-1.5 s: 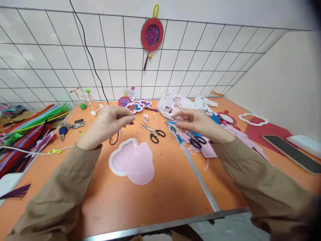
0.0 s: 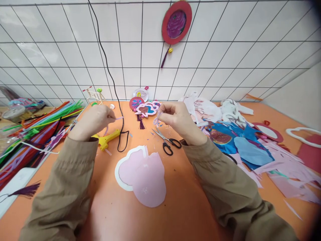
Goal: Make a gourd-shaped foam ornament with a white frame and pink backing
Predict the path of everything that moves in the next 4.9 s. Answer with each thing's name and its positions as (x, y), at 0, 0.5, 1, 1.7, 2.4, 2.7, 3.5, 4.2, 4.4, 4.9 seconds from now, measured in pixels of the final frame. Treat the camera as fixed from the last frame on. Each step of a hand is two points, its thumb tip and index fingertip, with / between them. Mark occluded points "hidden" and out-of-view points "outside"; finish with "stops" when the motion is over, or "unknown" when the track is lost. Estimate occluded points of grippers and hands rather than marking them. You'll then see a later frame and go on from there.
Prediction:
pink pipe cleaner loop: (157, 119) (155, 122) (154, 120) (153, 121) (156, 115) (160, 117) (165, 115) (162, 147) (161, 151) (161, 151)
short pink pipe cleaner piece: (118, 118) (108, 125) stops
left hand: (115, 121)/(114, 125) (151, 123)/(150, 125) (149, 122)/(148, 125) (152, 121)/(147, 131) (152, 119)/(146, 128) (157, 123)/(147, 131) (155, 125)/(152, 135) (145, 164)/(146, 159) (146, 168)/(144, 161) (145, 169)/(144, 156)
right hand: (159, 118)/(161, 120) (156, 124)/(156, 124) (152, 121)/(151, 125) (154, 119)/(151, 122) (152, 121)/(146, 110) (149, 124)/(155, 123) (157, 125)/(161, 124) (160, 151)/(164, 152) (160, 155)/(161, 156) (159, 153)/(162, 155)

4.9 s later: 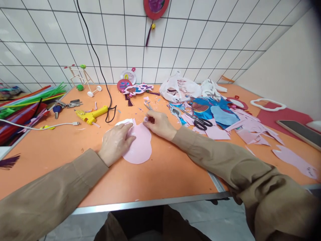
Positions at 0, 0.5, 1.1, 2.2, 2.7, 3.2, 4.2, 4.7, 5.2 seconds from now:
pink gourd-shaped foam sheet: (138, 145) (138, 143) (140, 140) (129, 121) (127, 114) (127, 113) (129, 128) (126, 133) (120, 147)
pink pipe cleaner loop: (147, 119) (154, 104) (154, 107) (154, 109) (149, 116) (147, 120) (141, 96) (135, 101) (135, 106)
left hand: (133, 135)/(132, 126) (137, 135)/(129, 138) (140, 136)/(128, 142) (129, 124)/(128, 128) (131, 126)/(128, 130) (128, 124)/(126, 131) (130, 125)/(130, 129) (122, 118)/(129, 127) (129, 133)/(140, 132)
right hand: (146, 122)/(148, 122) (145, 109)/(153, 110) (143, 111)/(153, 112) (143, 115)/(152, 116) (140, 121)/(148, 122) (138, 125)/(145, 125) (128, 99)/(140, 104) (124, 109)/(136, 111) (126, 116)/(134, 119)

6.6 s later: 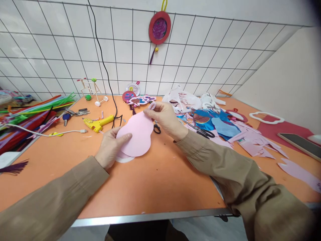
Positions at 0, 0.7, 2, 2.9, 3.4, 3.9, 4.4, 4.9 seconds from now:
pink gourd-shaped foam sheet: (135, 136) (144, 97) (156, 126) (156, 127) (157, 128) (156, 135) stops
pink pipe cleaner loop: (151, 107) (163, 95) (161, 94) (159, 97) stops
left hand: (135, 134)/(132, 132) (136, 101)/(132, 105) (159, 111)/(154, 113) unknown
right hand: (143, 110)/(150, 114) (153, 98)/(158, 104) (151, 102)/(152, 95) (151, 105)/(148, 100) (154, 100)/(155, 100) (154, 102)/(151, 100) (157, 97)/(161, 102) (154, 100)/(159, 103)

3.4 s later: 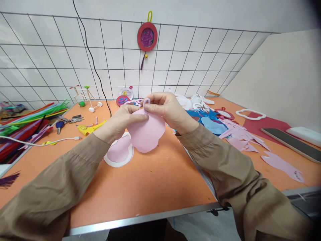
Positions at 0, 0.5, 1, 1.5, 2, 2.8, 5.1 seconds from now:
pink gourd-shaped foam sheet: (147, 132) (146, 139) (146, 137) (145, 138) (144, 136) (143, 136) (58, 78)
pink pipe cleaner loop: (147, 103) (147, 105) (151, 103) (149, 104) (147, 105) (146, 106) (16, 20)
yellow hot glue gun: (91, 129) (91, 129) (91, 129) (91, 129) (91, 129) (91, 129) (111, 107)
left hand: (152, 118)/(146, 120) (152, 115)/(148, 120) (152, 117)/(144, 122) (152, 115)/(145, 121) (150, 114)/(145, 120) (150, 115)/(144, 120) (47, 50)/(45, 53)
right hand: (142, 106)/(144, 106) (142, 108)/(140, 106) (145, 103)/(149, 107) (142, 105)/(148, 108) (143, 102)/(142, 106) (144, 103)/(141, 103) (113, 109)/(107, 107)

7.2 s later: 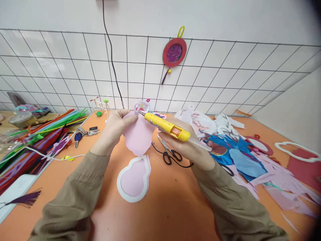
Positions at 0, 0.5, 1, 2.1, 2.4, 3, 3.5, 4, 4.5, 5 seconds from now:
pink gourd-shaped foam sheet: (138, 134) (138, 133) (146, 141) (144, 149) (145, 156) (148, 160) (145, 154) (129, 136) (142, 143) (153, 147)
pink pipe cleaner loop: (137, 109) (132, 111) (143, 114) (155, 134) (157, 133) (158, 136) (156, 133) (167, 148) (157, 167) (157, 167)
yellow hot glue gun: (166, 126) (173, 118) hidden (173, 124) (174, 124) (174, 126) (174, 119) (176, 135) (173, 118) (175, 117)
left hand: (142, 116)/(139, 120) (138, 118)/(136, 121) (147, 122)/(145, 127) (156, 137)/(149, 143) (157, 139)/(151, 143) (159, 143)/(151, 148) (158, 140)/(150, 143) (136, 123)/(133, 126) (149, 128)/(143, 132) (157, 131)/(154, 135)
right hand: (158, 131)/(159, 133) (163, 125)/(159, 123) unknown

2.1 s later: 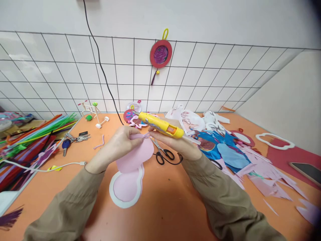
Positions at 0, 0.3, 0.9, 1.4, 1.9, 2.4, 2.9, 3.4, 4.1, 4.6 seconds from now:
pink gourd-shaped foam sheet: (134, 153) (135, 160) (138, 163) (135, 157) (118, 140) (133, 146) (142, 149) (129, 132) (132, 133) (133, 135)
pink pipe cleaner loop: (145, 136) (147, 135) (148, 138) (146, 135) (157, 149) (148, 169) stops
yellow hot glue gun: (160, 125) (161, 126) (162, 127) (162, 121) (164, 136) (161, 119) (162, 119) (161, 126) (155, 131) (156, 130)
left hand: (146, 139)/(139, 146) (146, 142)/(141, 146) (148, 146)/(141, 151) (147, 142)/(140, 146) (125, 127)/(122, 130) (138, 131)/(133, 135) (145, 133)/(144, 137) (131, 118)/(131, 121) (134, 120)/(136, 122) (134, 119)/(135, 123)
right hand: (148, 130)/(147, 131) (149, 135)/(145, 131) (150, 138)/(148, 133) (150, 130)/(151, 128) (156, 145)/(157, 146) (151, 128)/(147, 126) (150, 126)/(151, 125) (151, 129)/(161, 134) (148, 135)/(157, 138) (149, 133)/(159, 137)

